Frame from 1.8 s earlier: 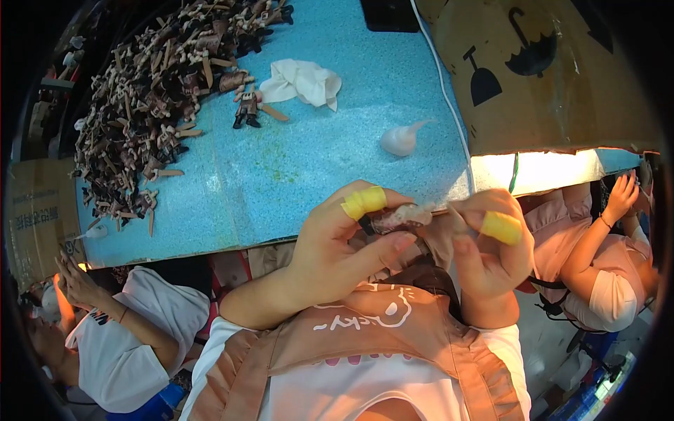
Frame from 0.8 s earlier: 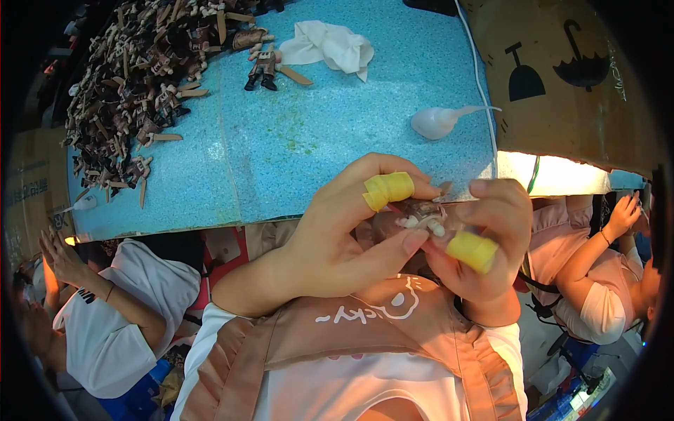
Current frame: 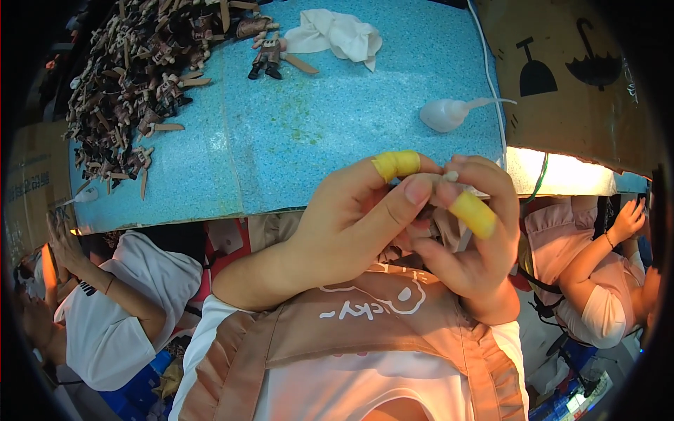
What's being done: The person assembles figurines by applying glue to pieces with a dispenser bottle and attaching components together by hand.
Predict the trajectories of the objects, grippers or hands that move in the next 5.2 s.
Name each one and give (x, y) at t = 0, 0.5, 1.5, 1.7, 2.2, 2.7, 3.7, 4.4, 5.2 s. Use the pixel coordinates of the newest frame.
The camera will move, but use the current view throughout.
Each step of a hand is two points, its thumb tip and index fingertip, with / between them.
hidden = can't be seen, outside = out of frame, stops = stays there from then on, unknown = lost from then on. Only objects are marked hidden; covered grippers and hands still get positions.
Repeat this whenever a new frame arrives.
translucent glue bottle with long nozzle: (444, 115) (444, 115) (444, 115) (444, 115) (444, 115) (444, 115) (444, 115) (444, 115) (471, 118)
brown figurine with sword: (435, 200) (435, 206) (432, 203) (432, 202) (431, 202) (424, 189) (421, 214) (405, 207) hidden
left hand: (415, 196)/(431, 168) (418, 254)/(421, 170) (431, 257)/(417, 158) (435, 254)/(419, 154) (429, 248)/(417, 168) (406, 210)/(419, 159) (394, 192)/(424, 158) (397, 221)/(410, 184) outside
right hand: (418, 226)/(442, 188) (419, 244)/(444, 170) (418, 257)/(442, 175) (416, 258)/(442, 175) (416, 254)/(445, 175) (434, 265)/(438, 157) (404, 252)/(442, 180) (411, 221)/(432, 198) (447, 122)/(458, 112)

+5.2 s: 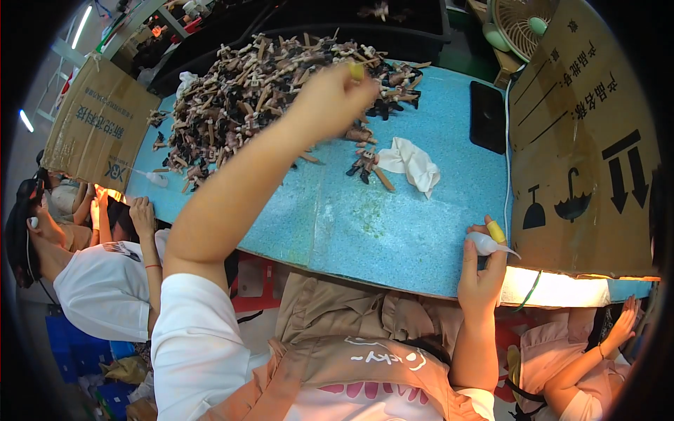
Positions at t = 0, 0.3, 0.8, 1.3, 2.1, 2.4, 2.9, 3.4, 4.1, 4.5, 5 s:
translucent glue bottle with long nozzle: (483, 243) (488, 250) (474, 349) (456, 353) (457, 351) (458, 351) (464, 345) (461, 345) (462, 242) (470, 243) (470, 243)
brown figurine with sword: (365, 163) (365, 184) (429, 251) (432, 264) (432, 264) (431, 262) (427, 263) (431, 260) (415, 241) (409, 239) (426, 280)
left hand: (372, 95)/(353, 92) (370, 181)/(355, 172) (429, 270)/(438, 238) (426, 277)/(439, 254) (424, 275)/(436, 254) (423, 276)/(435, 253) (424, 277)/(435, 251) (426, 280)/(437, 248) (400, 252)/(406, 229) (398, 247)/(401, 226) (410, 291)/(419, 260)
right hand: (467, 243)/(477, 238) (473, 258)/(499, 237) (460, 372)/(485, 359) (434, 361)/(461, 368) (433, 359)/(455, 365) (439, 353)/(458, 361) (441, 358)/(470, 361) (441, 353)/(464, 359) (453, 250)/(471, 236) (571, 227)/(576, 224) (560, 241)/(561, 234)

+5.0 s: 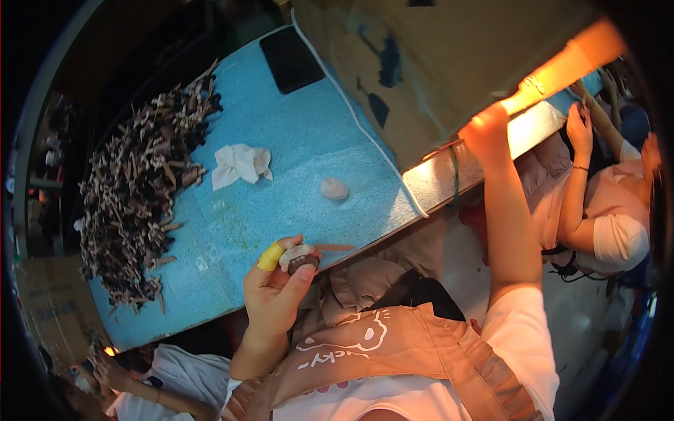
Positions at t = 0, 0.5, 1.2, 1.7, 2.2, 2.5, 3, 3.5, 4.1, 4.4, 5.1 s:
brown figurine with sword: (299, 259) (342, 252) (338, 254) (339, 260) (333, 265) (336, 266) (336, 250) (331, 254) stops
small beige collar piece: hidden hidden (355, 243) (354, 256) (342, 271) (345, 274) (331, 245) (330, 236) stops
left hand: (310, 271)/(298, 238) (346, 275)/(332, 236) (341, 274)/(331, 235) (341, 276)/(333, 243) (332, 286)/(331, 246) (331, 280)/(329, 250) (328, 264)/(330, 230) (332, 282)/(322, 227) (339, 301)/(322, 235) (342, 300)/(325, 234) (339, 297)/(320, 230)
right hand: (452, 100)/(448, 92) (384, 228)/(373, 209) (358, 256)/(363, 236) (352, 276)/(352, 259) (350, 277)/(349, 260) (356, 266)/(349, 250) (349, 272)/(338, 240) (343, 289)/(332, 228) (347, 299)/(336, 229) (350, 300)/(338, 231) (350, 299)/(336, 226)

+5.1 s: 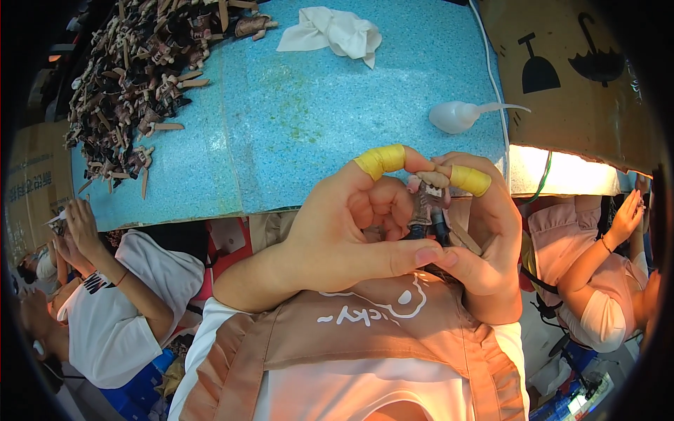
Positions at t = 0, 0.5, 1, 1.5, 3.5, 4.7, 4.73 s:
translucent glue bottle with long nozzle: (455, 117) (455, 117) (455, 117) (455, 117) (478, 131) (476, 304) (475, 304)
brown figurine with sword: (430, 205) (420, 203) (407, 202) (413, 229) hidden hidden hidden
brown figurine with sword: (253, 26) (253, 26) (253, 26) (253, 26) (258, 27) (401, 163) (401, 162)
small beige collar piece: (433, 179) (420, 199) (401, 215) hidden hidden hidden hidden
left hand: (424, 258)/(420, 163) (419, 225)/(423, 129) (418, 235)/(420, 138) (409, 240)/(448, 179) (257, 32)/(256, 15) (410, 183)/(399, 141) (410, 183)/(399, 141)
right hand: (429, 265)/(446, 168) (426, 212)/(443, 174) (422, 212)/(429, 180) (429, 233)/(440, 212) (462, 134)/(484, 97) (448, 304)/(484, 326) (448, 304)/(484, 325)

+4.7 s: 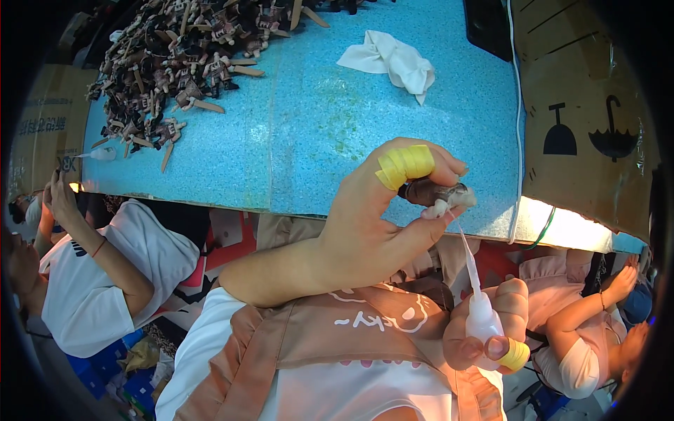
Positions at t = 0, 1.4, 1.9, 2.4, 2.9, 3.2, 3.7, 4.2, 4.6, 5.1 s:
translucent glue bottle with long nozzle: (482, 324) (492, 315) (491, 317) (531, 247) (488, 162) stops
brown figurine with sword: (439, 196) (442, 199) (440, 190) (433, 180) (400, 162) (415, 179) (460, 210) (458, 237) (459, 238) (457, 244)
small beige collar piece: hidden hidden hidden hidden hidden hidden hidden (489, 246) (483, 245) (464, 255)
left hand: (440, 215)/(445, 178) (436, 218)/(444, 179) (440, 215)/(450, 168) (437, 209)/(439, 153) (402, 179)/(396, 129) (415, 195)/(409, 145) (453, 234)/(460, 190) (451, 256)/(467, 222) (450, 257)/(468, 223) (447, 264)/(466, 230)
right hand: (453, 325)/(487, 343) (478, 333)/(492, 328) (467, 323)/(498, 335) (509, 253)/(527, 227) (500, 196)/(536, 189) (575, 158)/(577, 155) (565, 247)/(579, 242) (480, 257)/(506, 249) (476, 258)/(501, 247) (466, 260)/(488, 251)

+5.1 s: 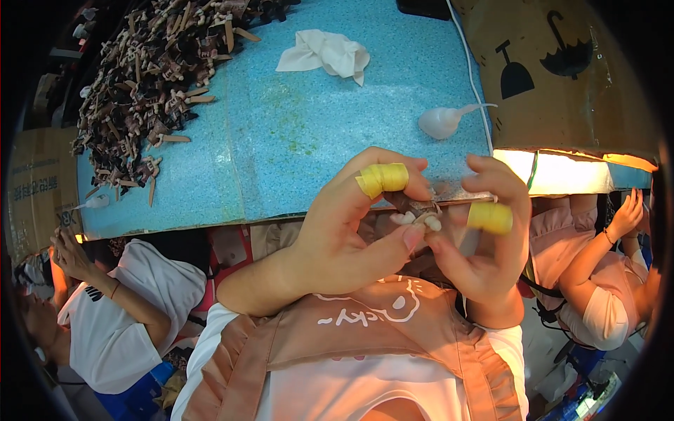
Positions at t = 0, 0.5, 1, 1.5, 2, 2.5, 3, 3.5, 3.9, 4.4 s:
brown figurine with sword: (417, 210) (407, 219) (419, 180) (418, 204) (418, 209) (423, 194) (393, 209) (378, 180) outside hidden
small beige collar piece: (429, 221) (416, 233) (427, 164) (422, 180) (422, 185) (429, 176) (389, 209) hidden hidden hidden
left hand: (413, 234)/(424, 194) (406, 234)/(424, 196) (415, 206)/(418, 148) (420, 260)/(412, 165) (419, 270)/(412, 168) (422, 256)/(409, 147) (399, 224)/(403, 139) (380, 194)/(382, 120) outside outside
right hand: (436, 226)/(452, 210) (427, 225)/(436, 208) (411, 225)/(441, 161) (407, 261)/(435, 171) (411, 262)/(436, 177) (425, 236)/(437, 169) (408, 220)/(412, 195) (438, 198)/(495, 145) (435, 138)/(445, 112) (437, 138)/(444, 115)

